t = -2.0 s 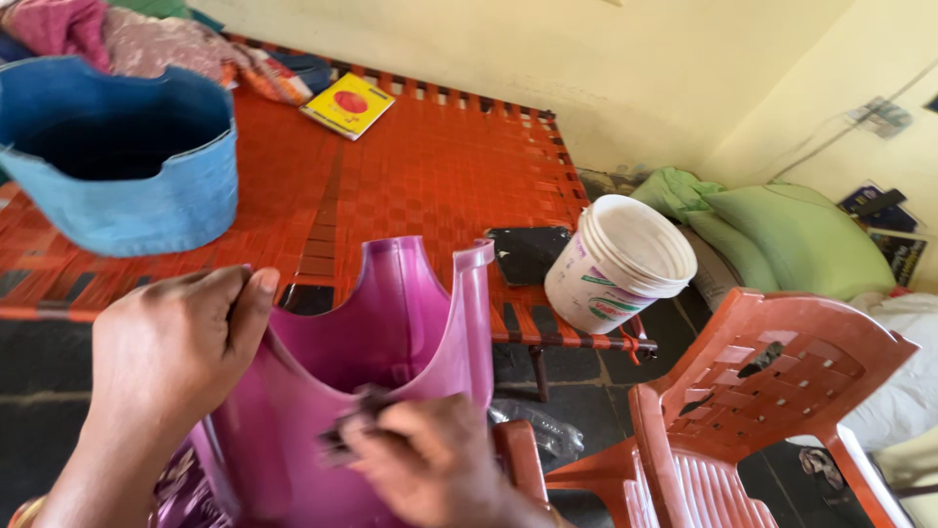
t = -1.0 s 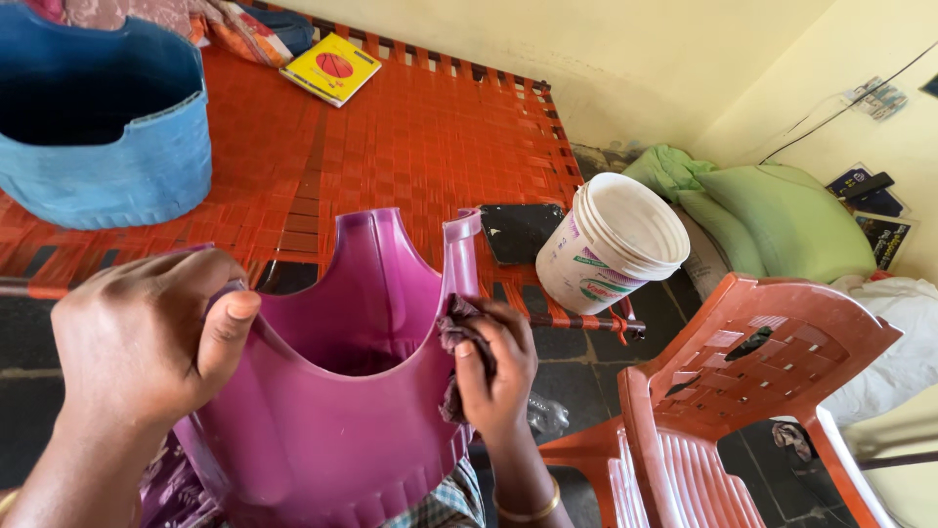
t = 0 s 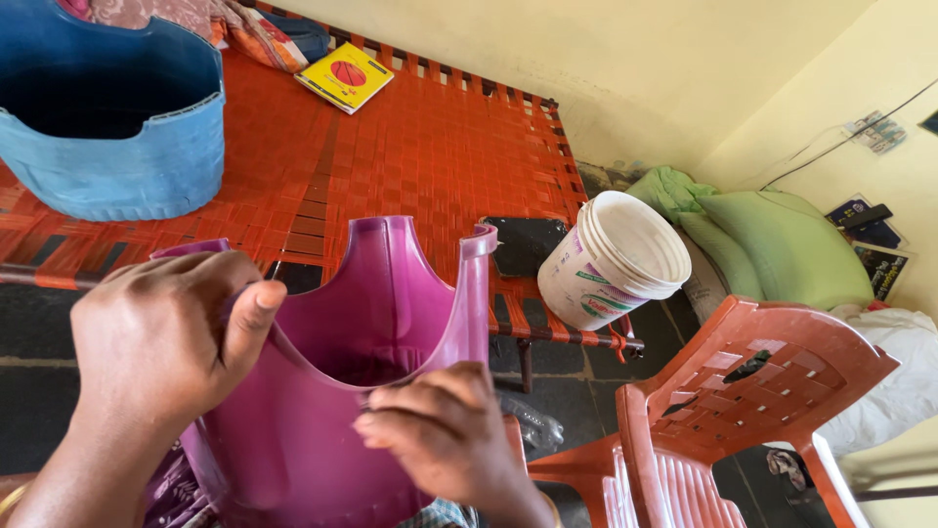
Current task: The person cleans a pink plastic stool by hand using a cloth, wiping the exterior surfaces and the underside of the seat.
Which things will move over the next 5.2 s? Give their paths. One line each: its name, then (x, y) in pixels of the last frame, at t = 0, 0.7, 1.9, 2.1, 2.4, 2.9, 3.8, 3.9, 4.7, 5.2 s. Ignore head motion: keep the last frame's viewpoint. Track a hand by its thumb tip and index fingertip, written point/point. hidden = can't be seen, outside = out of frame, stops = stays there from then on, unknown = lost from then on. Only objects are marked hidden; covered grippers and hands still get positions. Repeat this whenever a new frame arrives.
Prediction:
pink plastic stool: (334, 389) (338, 388) (330, 390) (328, 393) (321, 399) (335, 369) (325, 379) (327, 378) (337, 379) (331, 385)
dark purple cloth: (374, 403) (331, 421) (470, 370) (461, 371) (431, 390) (308, 392) (476, 328) (479, 306) (461, 361) (436, 367)
left hand: (284, 284)/(238, 309) (295, 325)/(251, 301) (304, 321)/(236, 305) (310, 317)/(237, 302) (317, 312)/(234, 314) (298, 297)/(244, 293) (291, 315)/(237, 294) (300, 316)/(239, 296) (296, 256)/(235, 304) (282, 229)/(232, 285)
right hand: (366, 435)/(368, 420) (314, 441)/(325, 408) (462, 352)/(460, 336) (458, 358)/(456, 350) (417, 388)/(426, 377) (307, 413)/(299, 394) (469, 290)/(487, 276) (472, 270)/(488, 253) (439, 354)/(462, 339) (418, 370)/(438, 348)

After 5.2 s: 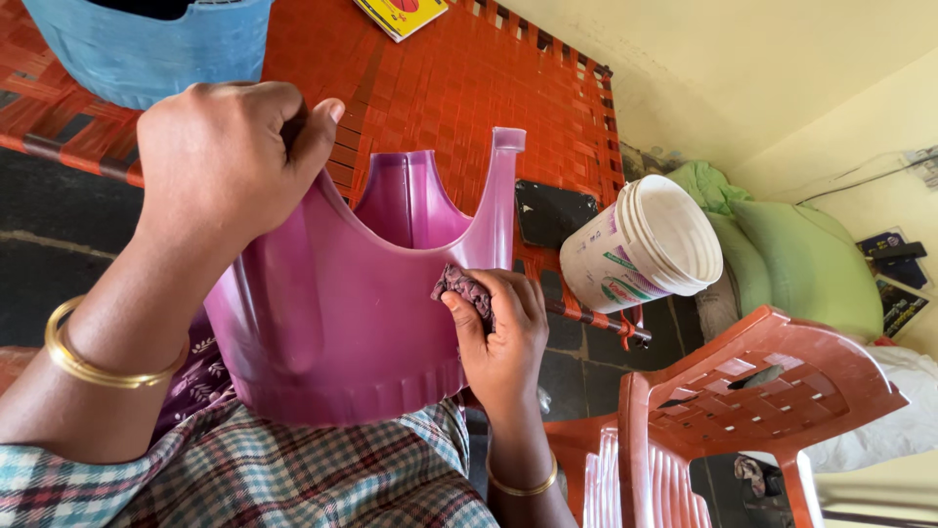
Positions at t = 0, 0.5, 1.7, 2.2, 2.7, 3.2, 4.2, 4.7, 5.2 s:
pink plastic stool: (359, 286) (348, 271) (331, 266) (329, 262) (330, 264) (335, 249) (282, 251) (309, 273) (307, 272)
dark purple cloth: (465, 293) (427, 338) (404, 293) (408, 367) (381, 312) (372, 363) (463, 421) (421, 401) (428, 377)
left hand: (336, 106)/(274, 156) (306, 79)/(269, 123) (318, 73)/(280, 116) (309, 69)/(273, 113) (317, 74)/(278, 115) (317, 49)/(280, 98) (118, 48)/(108, 75) (215, 53)/(195, 66) (374, 223)/(345, 212)
right hand: (446, 293)/(470, 274) (417, 347)/(436, 324) (401, 296)/(408, 280) (411, 370)/(419, 349) (381, 320)/(387, 298) (385, 369)/(371, 338) (461, 404)/(481, 382) (406, 388)/(427, 364) (421, 387)/(436, 353)

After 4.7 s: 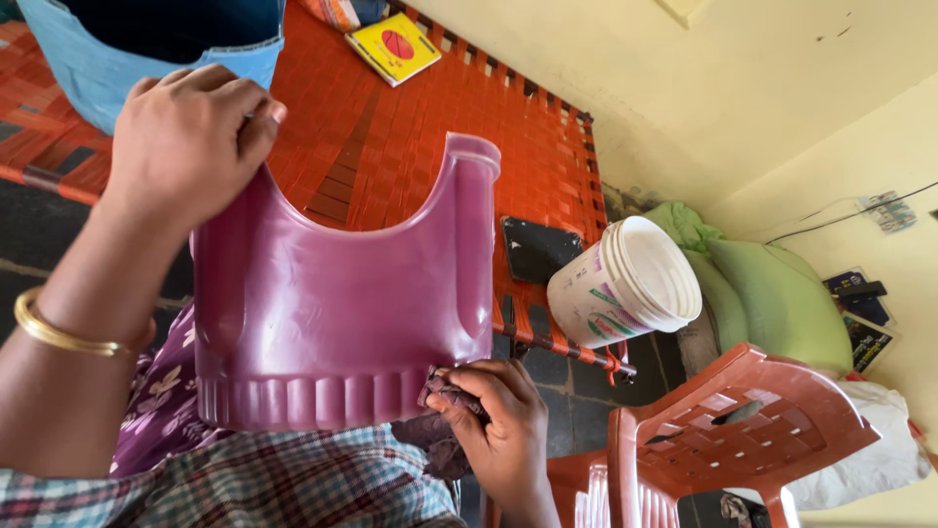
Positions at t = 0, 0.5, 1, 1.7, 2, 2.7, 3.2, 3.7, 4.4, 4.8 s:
pink plastic stool: (344, 293) (348, 292) (361, 294) (371, 307) (368, 301) (346, 278) (341, 278) (363, 295) (338, 285) (333, 288)
dark purple cloth: (447, 411) (453, 388) (387, 380) (486, 242) (485, 299) (460, 361) (489, 332) (460, 374) (491, 295) (443, 252)
left hand: (273, 104)/(254, 115) (408, 248)/(379, 238) (411, 256)/(386, 245) (408, 299)/(388, 271) (412, 283)/(390, 270) (321, 276)/(311, 242) (212, 281)/(214, 250) (370, 340)/(325, 175) (392, 361)/(352, 203) (422, 376)/(353, 192)
right hand: (433, 399)/(453, 377) (447, 398)/(461, 366) (384, 412)/(402, 368) (490, 222)/(506, 195) (476, 303)/(493, 278) (458, 366)/(483, 356) (467, 342)/(487, 310) (460, 387)/(496, 368) (500, 298)/(508, 285) (452, 299)/(437, 273)

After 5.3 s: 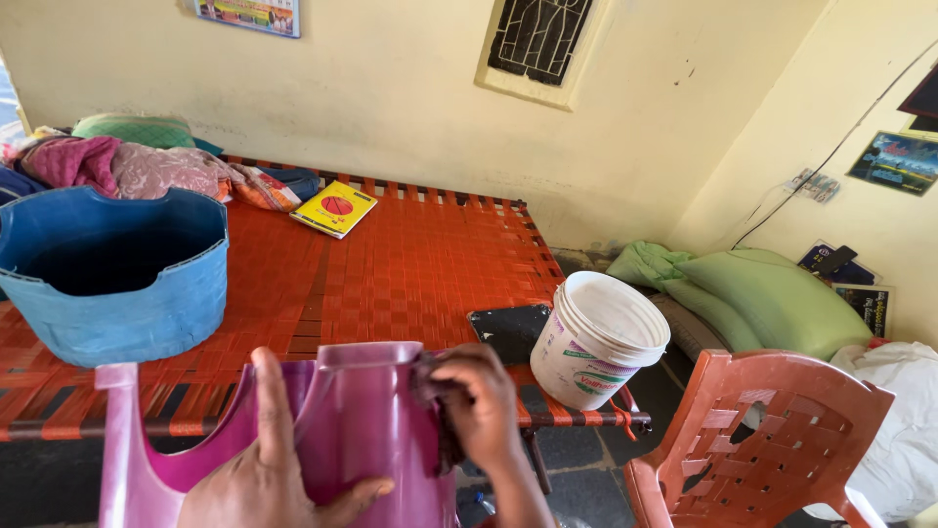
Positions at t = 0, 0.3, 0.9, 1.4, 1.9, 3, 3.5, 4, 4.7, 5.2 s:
pink plastic stool: (293, 447) (292, 453) (280, 463) (281, 467) (281, 458) (251, 468) (258, 461) (298, 469) (312, 480) (325, 483)
dark purple cloth: (434, 396) (431, 384) (357, 389) (431, 406) (430, 418) (424, 446) (442, 456) (411, 479) (433, 393) (299, 523)
left hand: (384, 492)/(249, 355) (383, 496)/(256, 357) (386, 495)/(255, 365) (385, 503)/(270, 363) (376, 505)/(281, 359) (238, 499)/(145, 359) (48, 488)/(49, 392) (185, 423)/(136, 329) (268, 379)/(223, 403) (271, 381)/(232, 402)
right hand: (445, 388)/(434, 375) (451, 361)/(458, 334) (358, 399)/(342, 388) (438, 400)/(429, 381) (429, 409)/(423, 381) (428, 442)/(423, 427) (437, 468)/(444, 438) (425, 501)/(412, 464) (434, 400)/(435, 364) outside/(310, 518)

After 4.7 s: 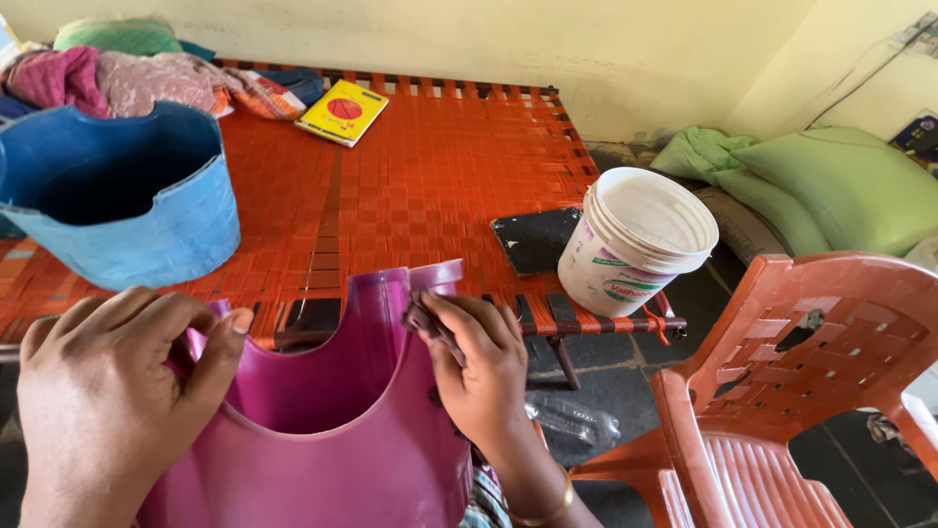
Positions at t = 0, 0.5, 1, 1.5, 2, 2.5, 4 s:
pink plastic stool: (300, 418) (314, 421) (320, 427) (324, 417) (327, 417) (321, 411) (326, 403)
dark purple cloth: (431, 326) (286, 465) (328, 471) (433, 387) (295, 460) (372, 448) (433, 353)
left hand: (240, 314)/(192, 342) (244, 317)/(201, 341) (255, 323)/(206, 364) (251, 322)/(212, 361) (271, 308)/(231, 347) (258, 315)/(218, 351) (242, 318)/(212, 349)
right hand: (433, 332)/(431, 294) (341, 486)/(295, 461) (347, 482)/(310, 472) (453, 385)/(424, 369) (333, 496)/(303, 448) (377, 444)/(361, 435) (429, 356)/(437, 338)

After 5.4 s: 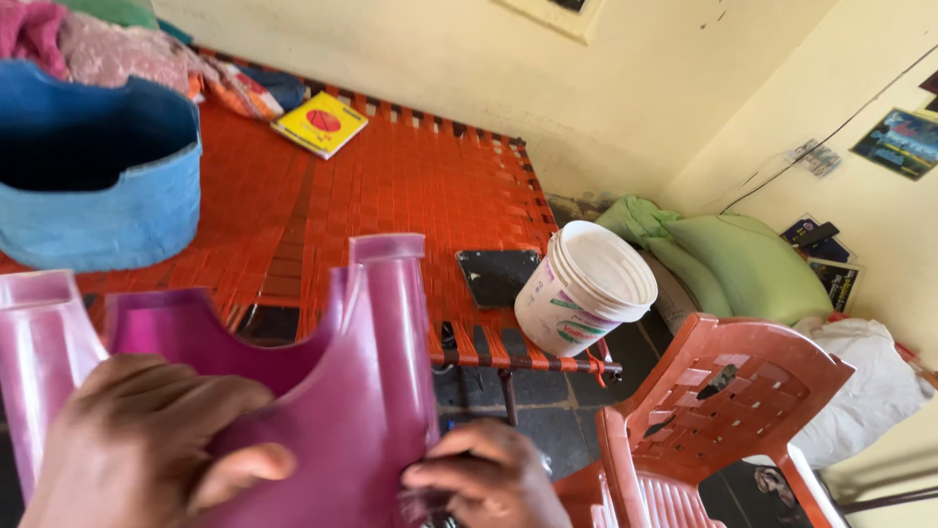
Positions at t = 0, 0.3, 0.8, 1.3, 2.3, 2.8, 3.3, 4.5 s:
pink plastic stool: (242, 403) (299, 408) (290, 402) (286, 407) (226, 418) (233, 408) (230, 402) (235, 395)
dark purple cloth: (422, 502) (466, 474) (380, 469) (416, 459) (348, 343) (356, 380) (420, 372) (429, 376)
left hand: (282, 469)/(243, 407) (197, 432)/(184, 406) (206, 375)/(185, 354) (273, 401)/(215, 345) (355, 448)/(314, 342) (352, 437)/(316, 348) (334, 443)/(295, 350) (328, 443)/(291, 358)
right hand: (438, 479)/(418, 473) (456, 475)/(472, 443) (376, 480)/(376, 453) (391, 453)/(411, 422) (371, 346)/(351, 306) (362, 387)/(370, 358) (410, 352)/(426, 339) (410, 355)/(423, 343)

